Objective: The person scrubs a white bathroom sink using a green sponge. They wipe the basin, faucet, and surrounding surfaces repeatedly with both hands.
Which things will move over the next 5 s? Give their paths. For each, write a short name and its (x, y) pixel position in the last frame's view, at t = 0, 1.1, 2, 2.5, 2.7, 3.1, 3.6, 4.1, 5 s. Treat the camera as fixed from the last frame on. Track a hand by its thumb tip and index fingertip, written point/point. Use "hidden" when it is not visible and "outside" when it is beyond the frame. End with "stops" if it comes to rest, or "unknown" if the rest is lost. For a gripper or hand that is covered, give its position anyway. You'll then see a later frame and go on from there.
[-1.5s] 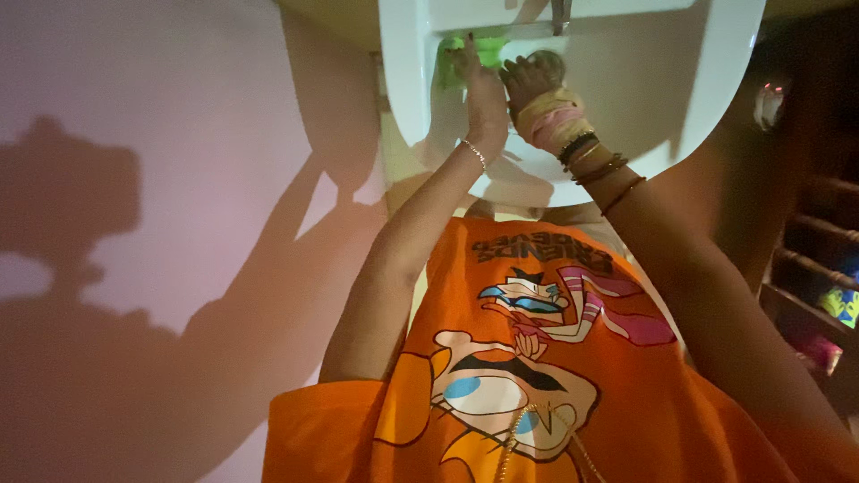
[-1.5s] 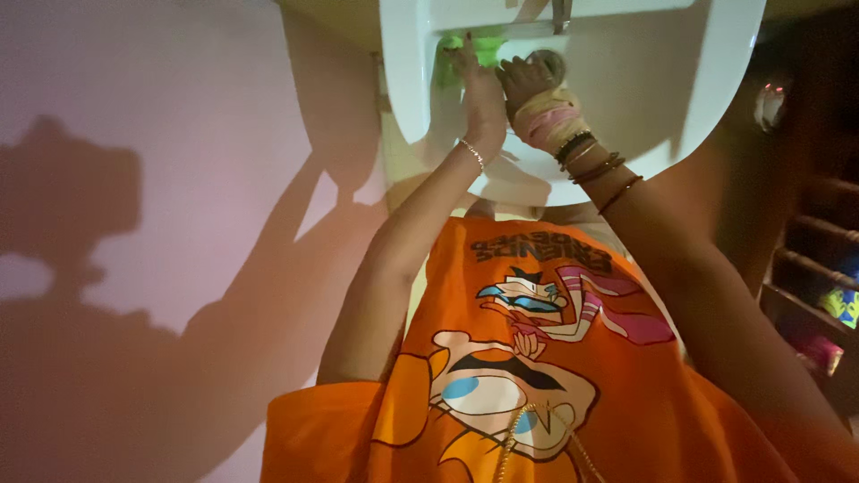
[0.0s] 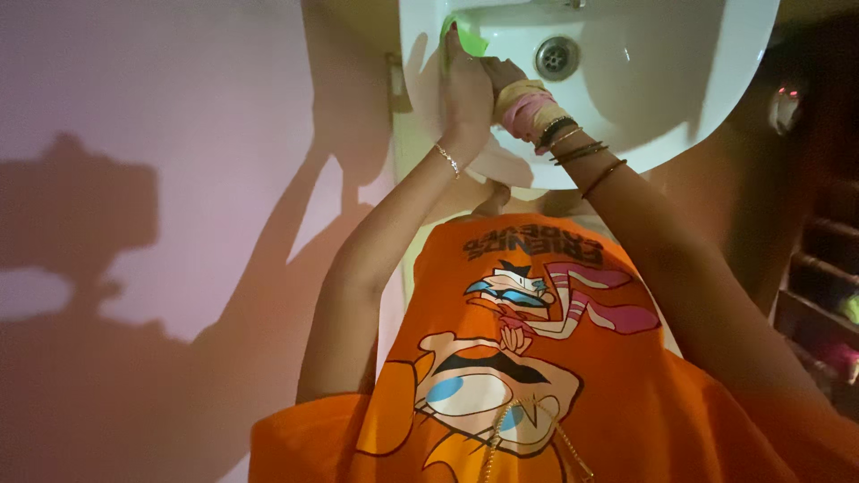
green sponge: (464, 39) (469, 66) (469, 53) (473, 46) (470, 15) (461, 20) (450, 26) (439, 31) (433, 52)
left hand: (467, 64)/(456, 35) (464, 101)/(458, 80) (401, 266)/(410, 262) (413, 282)/(421, 278) (419, 278)/(426, 276) (412, 267)/(419, 266) (413, 259)/(420, 259) (413, 245)/(420, 244) (467, 180)/(460, 156)
right hand: (509, 117)/(506, 108) (485, 115)/(475, 87) (481, 109)/(474, 78) (484, 94)/(478, 67) (496, 74)/(491, 50) (554, 36)/(549, 16) (554, 32)/(550, 13) (480, 48)/(474, 32) (451, 73)/(453, 57)

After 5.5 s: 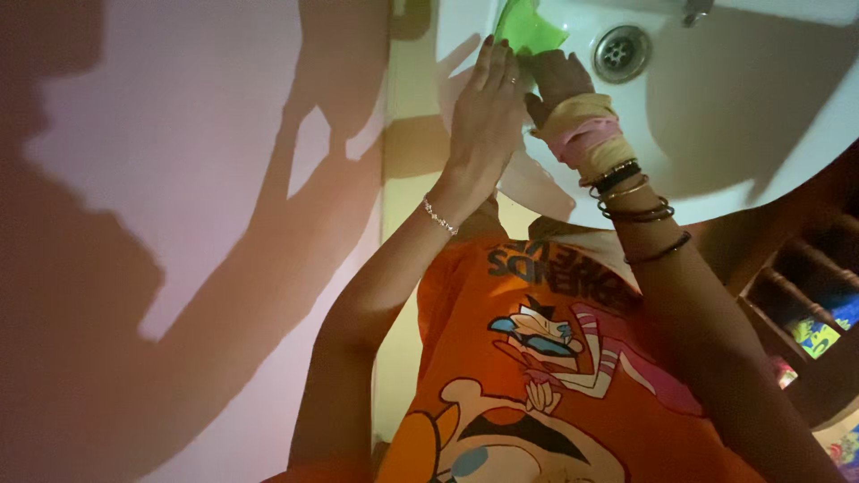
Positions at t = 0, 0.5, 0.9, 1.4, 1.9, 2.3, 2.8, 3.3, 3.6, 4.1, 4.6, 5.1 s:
green sponge: (529, 30) (526, 26) (527, 26) (527, 19) (529, 27) (524, 24) (521, 3) outside outside outside outside outside
left hand: (510, 101)/(513, 69) (507, 100)/(507, 73) (511, 95)/(500, 73) (510, 94)/(502, 70) (516, 79)/(508, 50) (517, 79)/(505, 67) (523, 92)/(518, 57) (457, 167)/(456, 160) (510, 56)/(515, 29) (508, 38)/(507, 20) (509, 36)/(505, 25) (506, 25)/outside
right hand: (528, 99)/(523, 57) (525, 95)/(523, 64) (525, 105)/(529, 71) (527, 104)/(528, 57) (525, 101)/(527, 59) (532, 96)/(522, 58) (525, 70)/(521, 26) (516, 60)/(512, 19) (522, 64)/(517, 19) (525, 60)/(525, 19) (524, 64)/(520, 31) (512, 79)/(502, 28)

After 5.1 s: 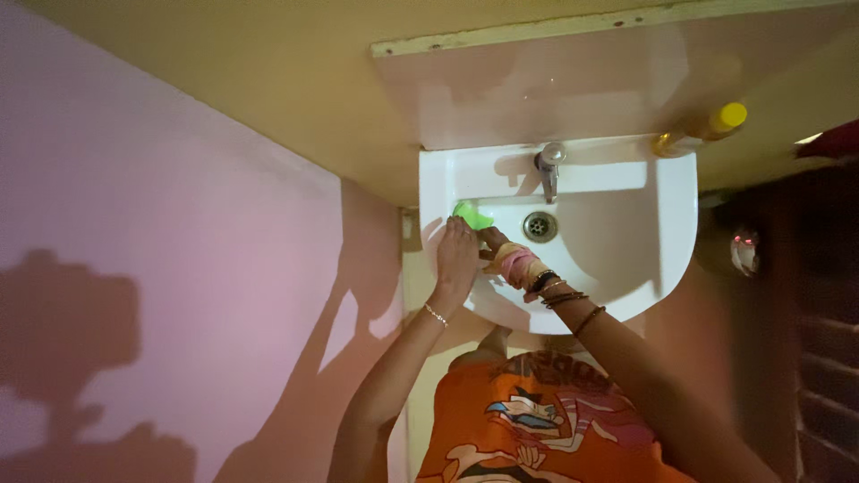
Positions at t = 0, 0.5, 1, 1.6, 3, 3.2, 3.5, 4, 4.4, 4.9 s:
green sponge: (471, 216) (465, 227) (558, 259) (501, 222) (525, 265) (561, 254) (594, 200) (585, 213) (509, 235) (526, 256)
left hand: (471, 245)/(463, 223) (471, 252)/(464, 240) (552, 298)/(550, 285) (495, 235)/(489, 228) (516, 291)/(509, 299) (552, 279)/(551, 273) (584, 249)/(591, 218) (567, 246)/(575, 233) (517, 255)/(519, 244) (527, 277)/(530, 265)
right hand: (485, 270)/(472, 240) (486, 265)/(480, 246) (568, 253)/(585, 249) (519, 263)/(509, 239) (566, 246)/(545, 243) (579, 254)/(570, 241) (590, 247)/(588, 234) (585, 254)/(585, 243) (540, 251)/(549, 240) (550, 276)/(536, 256)

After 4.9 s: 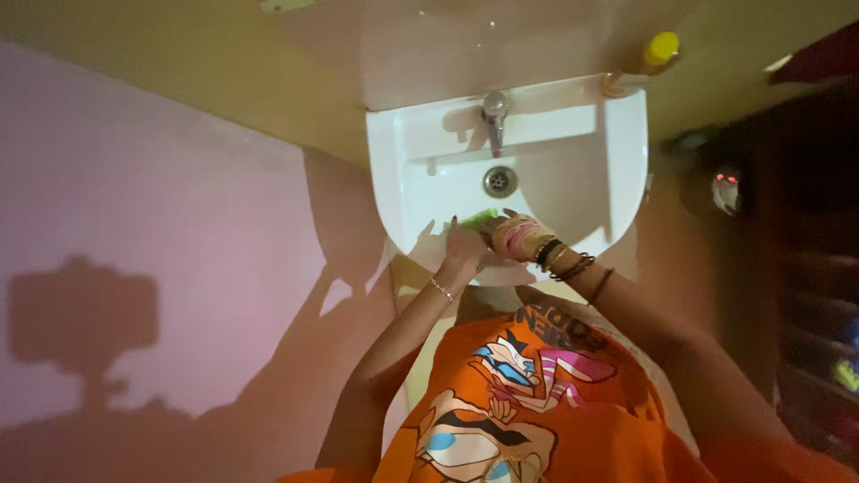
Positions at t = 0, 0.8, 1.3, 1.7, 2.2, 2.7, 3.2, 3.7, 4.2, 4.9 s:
green sponge: (478, 221) (492, 217) (453, 217) (530, 206) (457, 223) (449, 187) (433, 198) (512, 242) (545, 196) (486, 241)
left hand: (481, 243)/(484, 230) (488, 249)/(486, 256) (465, 243)/(463, 244) (512, 244)/(524, 218) (470, 244)/(467, 247) (430, 204)/(430, 198) (443, 221)/(440, 219) (504, 260)/(498, 265) (538, 233)/(553, 220) (473, 259)/(471, 257)
right hand: (502, 239)/(487, 220) (513, 231)/(499, 212) (474, 238)/(465, 223) (544, 240)/(553, 238) (487, 238)/(485, 226) (472, 225)/(470, 212) (457, 237)/(443, 215) (543, 248)/(545, 247) (569, 213)/(573, 206) (509, 265)/(519, 259)

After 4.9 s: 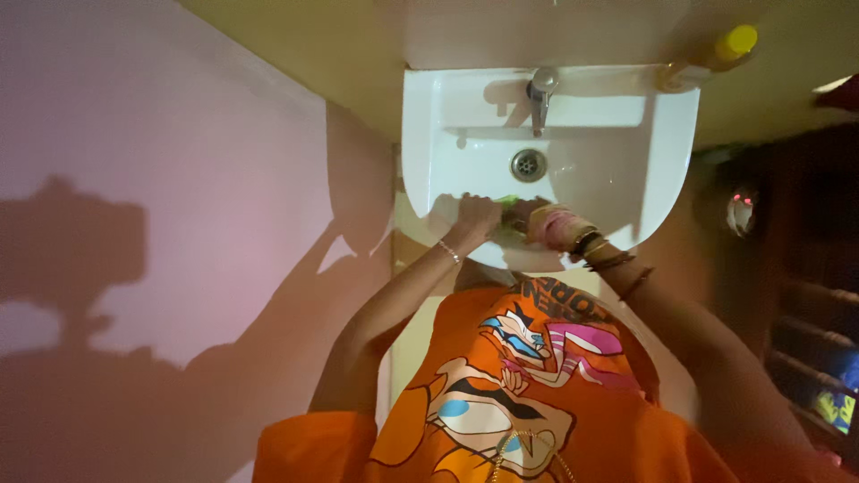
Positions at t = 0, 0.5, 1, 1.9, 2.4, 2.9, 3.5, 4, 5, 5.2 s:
green sponge: (506, 208) (458, 183) (463, 148) (484, 116) (519, 106) (552, 88) (478, 78) (479, 79) (481, 81) (475, 107)
left hand: (491, 223)/(489, 222) (441, 207)/(441, 195) (458, 174)/(456, 143) (468, 133)/(474, 109) (491, 128)/(511, 103) (527, 114)/(542, 92) (464, 109)/(462, 83) (468, 113)/(467, 91) (462, 122)/(464, 90) (460, 142)/(461, 114)
right hand: (524, 236)/(534, 232) (476, 224)/(461, 196) (472, 215)/(467, 177) (478, 160)/(485, 128) (498, 158)/(516, 117) (519, 148)/(544, 107) (479, 122)/(480, 89) (484, 119)/(479, 89) (489, 122)/(482, 92) (484, 147)/(475, 114)

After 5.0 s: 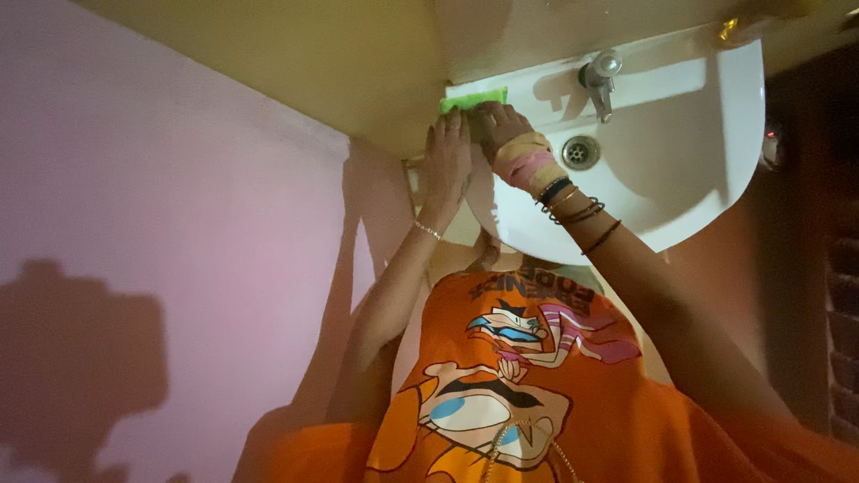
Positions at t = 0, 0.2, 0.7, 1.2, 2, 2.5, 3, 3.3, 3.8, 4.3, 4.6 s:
green sponge: (474, 102) (473, 129) (471, 188) (458, 229) (549, 232) (591, 185) (593, 153) (597, 103) (606, 99) (619, 126) (615, 70)
left hand: (462, 145)/(459, 113) (463, 165)/(459, 137) (460, 218)/(460, 193) (468, 264)/(453, 234) (532, 280)/(532, 250) (569, 223)/(577, 201) (578, 196)/(581, 166) (580, 142)/(586, 110) (589, 146)/(596, 112) (598, 168)/(605, 134) (597, 117)/(603, 82)
right hand: (490, 143)/(477, 114) (489, 168)/(474, 138) (493, 223)/(475, 198) (483, 256)/(471, 236) (563, 271)/(557, 245) (594, 229)/(596, 203) (598, 199)/(595, 162) (596, 147)/(601, 113) (607, 149)/(616, 110) (625, 175)/(630, 139) (624, 114)/(626, 85)

